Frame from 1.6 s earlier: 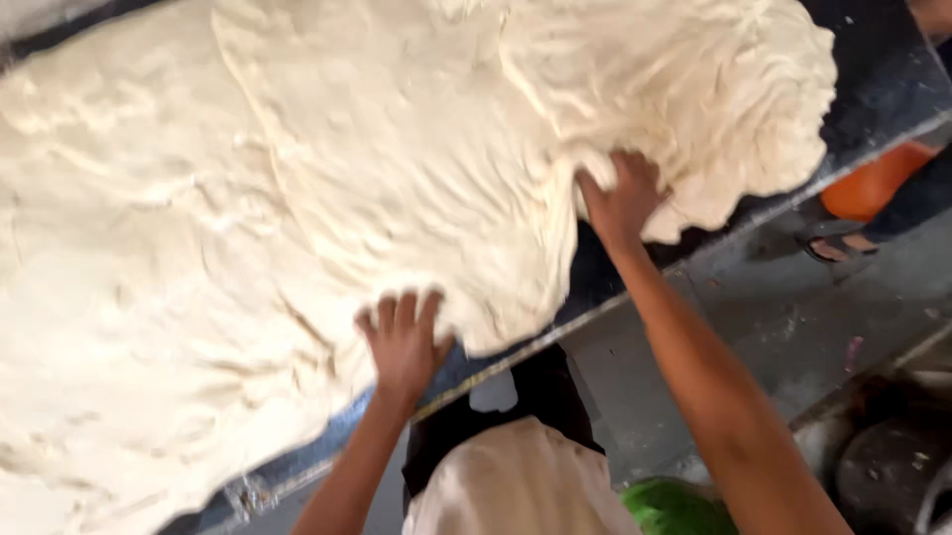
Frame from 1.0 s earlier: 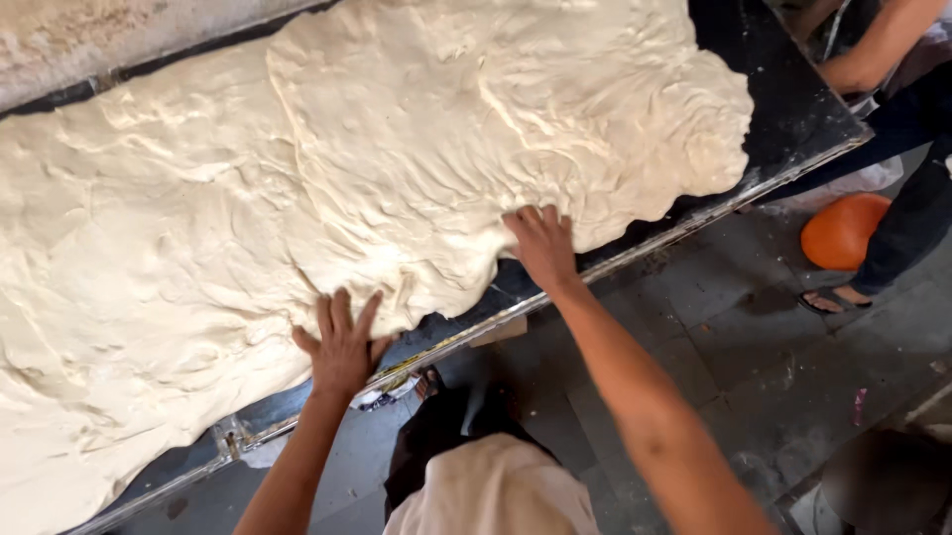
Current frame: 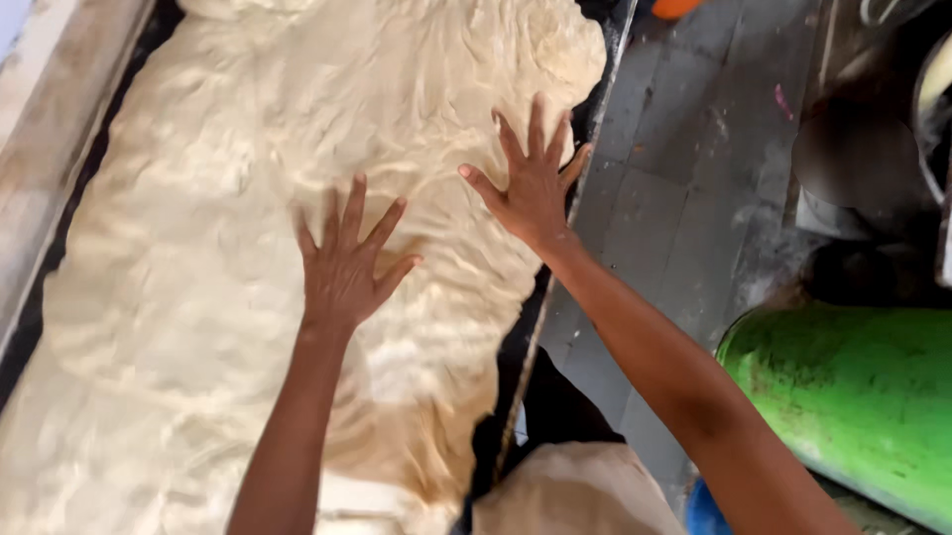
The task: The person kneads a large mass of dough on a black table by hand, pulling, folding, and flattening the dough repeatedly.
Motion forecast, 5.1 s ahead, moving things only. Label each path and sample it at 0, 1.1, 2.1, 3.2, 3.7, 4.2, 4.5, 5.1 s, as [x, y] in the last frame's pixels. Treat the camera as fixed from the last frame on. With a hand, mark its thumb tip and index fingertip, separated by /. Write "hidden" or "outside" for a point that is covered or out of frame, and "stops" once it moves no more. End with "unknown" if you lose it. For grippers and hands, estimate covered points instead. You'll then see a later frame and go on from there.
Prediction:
large sheet of pale dough: [283, 282] [336, 203] [345, 165] [371, 72] [357, 66] [378, 95] [298, 169] [190, 474]
left hand: [426, 273]/[410, 216] [385, 179]/[375, 142] [220, 41]/[207, 8] outside outside outside [366, 134]/[350, 87] outside
right hand: [464, 180]/[494, 133] [403, 174]/[415, 111] [389, 21]/outside outside [516, 32]/[538, 3] outside [447, 103]/[450, 48] [340, 270]/[339, 208]

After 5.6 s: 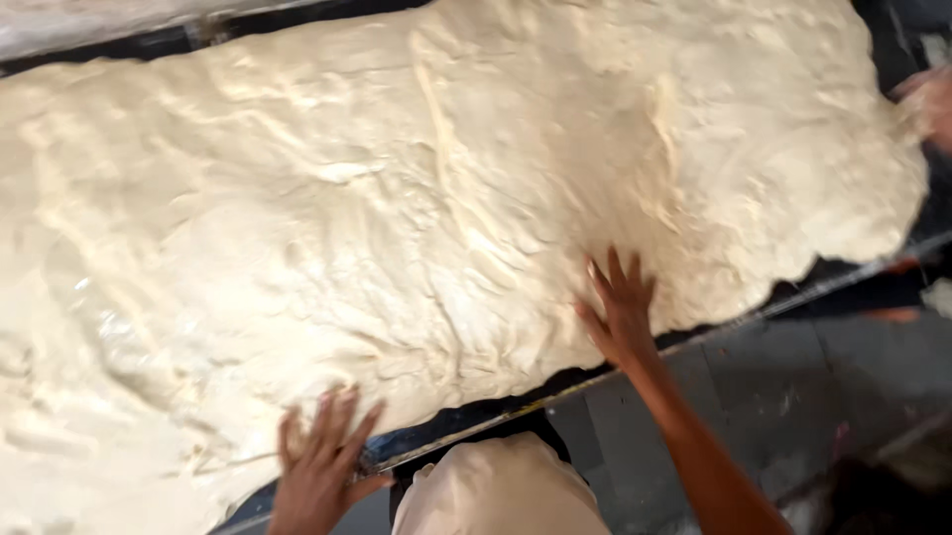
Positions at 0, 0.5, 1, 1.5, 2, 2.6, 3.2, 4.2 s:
large sheet of pale dough: [416, 230] [315, 250] [304, 253] [328, 249] [356, 244] [383, 204] [318, 206] [388, 230]
left hand: [398, 482]/[380, 403] [241, 524]/[196, 475] [253, 457]/[206, 424] [292, 291]/[263, 231] [275, 160]/[237, 120] [282, 176]/[243, 133] [166, 101]/[115, 86] [381, 217]/[369, 168]
right hand: [567, 310]/[584, 260] [375, 459]/[331, 396] [340, 444]/[333, 377] [403, 307]/[402, 275] [450, 278]/[460, 226] [466, 261]/[478, 212] [458, 261]/[461, 218] [469, 199]/[476, 159]

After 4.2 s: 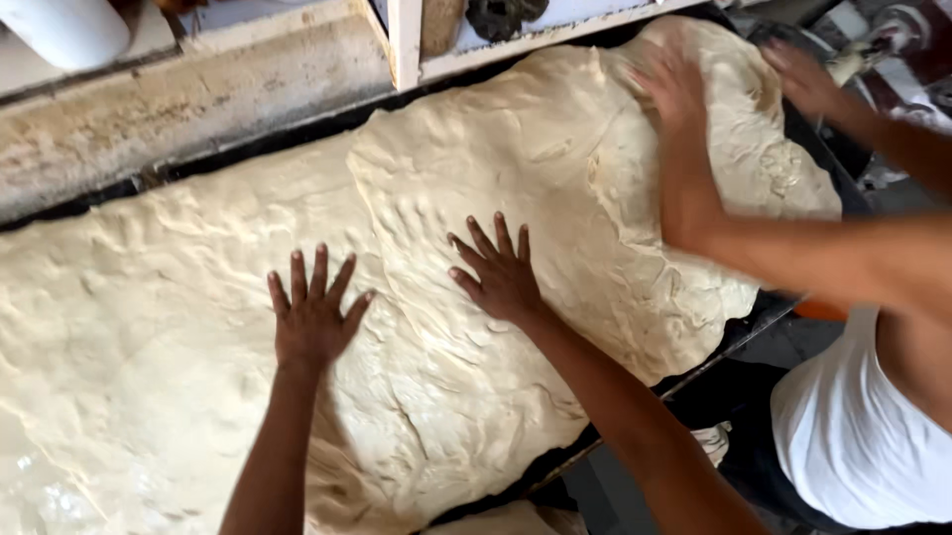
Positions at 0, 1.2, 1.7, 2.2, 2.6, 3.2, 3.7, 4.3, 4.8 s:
large sheet of pale dough: [379, 312] hidden [539, 316] [554, 293] [542, 288] [580, 255] [567, 267] [610, 261] [591, 274]

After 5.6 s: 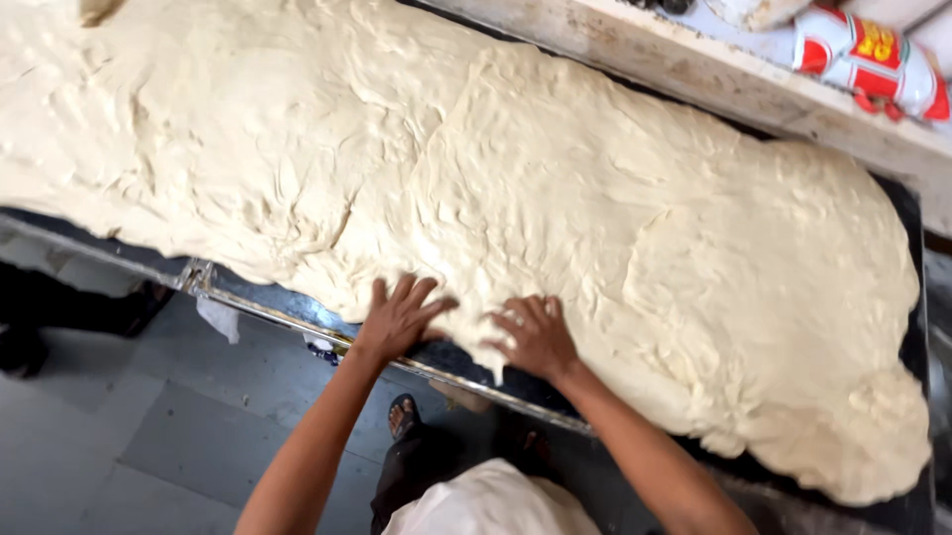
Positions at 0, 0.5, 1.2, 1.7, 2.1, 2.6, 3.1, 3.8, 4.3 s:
large sheet of pale dough: [461, 208] [442, 189] [554, 239] [652, 267] [688, 284] [743, 291] [691, 274] [697, 281] [727, 274]
left hand: [449, 335]/[452, 298] [357, 355]/[376, 300] [536, 376]/[558, 331] [602, 411]/[626, 356] [685, 451]/[718, 430] [686, 472]/[719, 425] [684, 490]/[713, 469] [713, 459]/[729, 442] [759, 393]/[789, 367]
right hand: [483, 345]/[489, 314] [437, 359]/[447, 313] [567, 396]/[588, 361] [697, 471]/[719, 431] [750, 462]/[783, 445] [797, 477]/[803, 468] [847, 418]/[854, 411] [858, 356]/[914, 369] [948, 424]/outside

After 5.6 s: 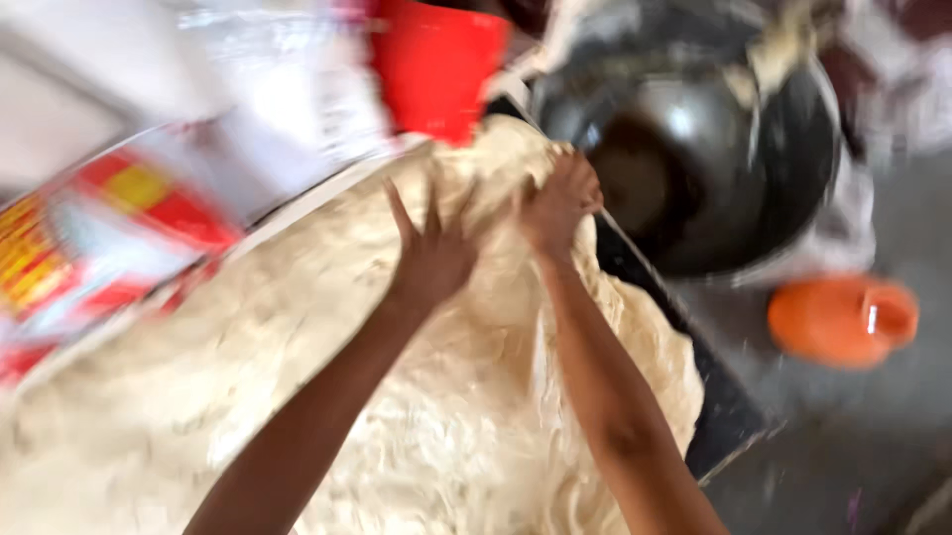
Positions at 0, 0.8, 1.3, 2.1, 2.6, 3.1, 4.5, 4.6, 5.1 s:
large sheet of pale dough: [342, 379] outside outside outside outside outside [326, 445] [349, 408] [384, 384]
left hand: [474, 261]/[496, 209] outside outside outside unknown
right hand: [538, 171]/[572, 138] [401, 458]/[399, 391] outside outside unknown

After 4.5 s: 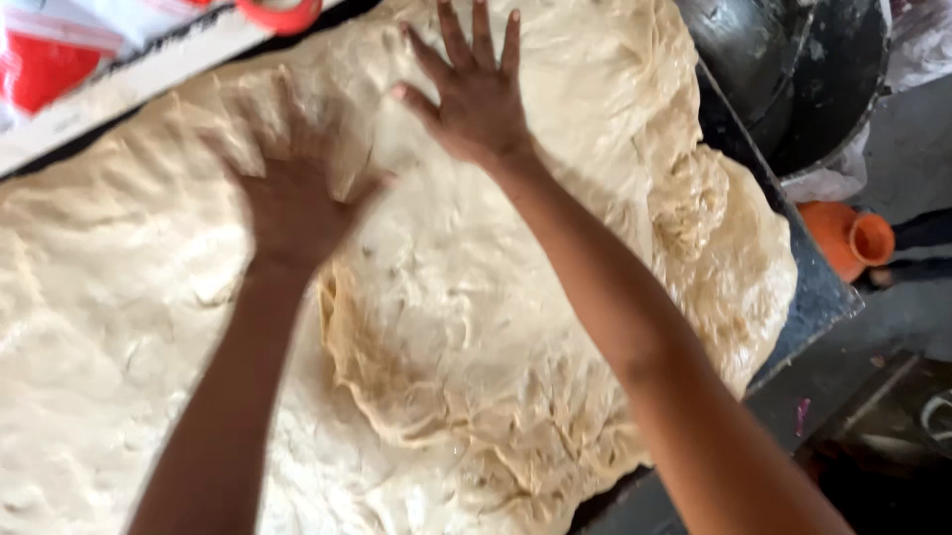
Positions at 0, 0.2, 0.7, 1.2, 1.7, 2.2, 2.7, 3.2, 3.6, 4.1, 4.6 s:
large sheet of pale dough: [364, 297] [388, 264] [444, 235] [465, 225] [461, 217] [442, 223] [325, 367] [51, 516] outside outside outside
left hand: [388, 177]/[331, 96] [455, 162]/[420, 102] [469, 124]/[433, 53] [459, 141]/[419, 62] [598, 259]/[616, 202] [661, 240]/[670, 175] outside/[456, 511] outside/[384, 521] outside outside outside
right hand: [388, 70]/[400, 4] [409, 5]/outside unknown

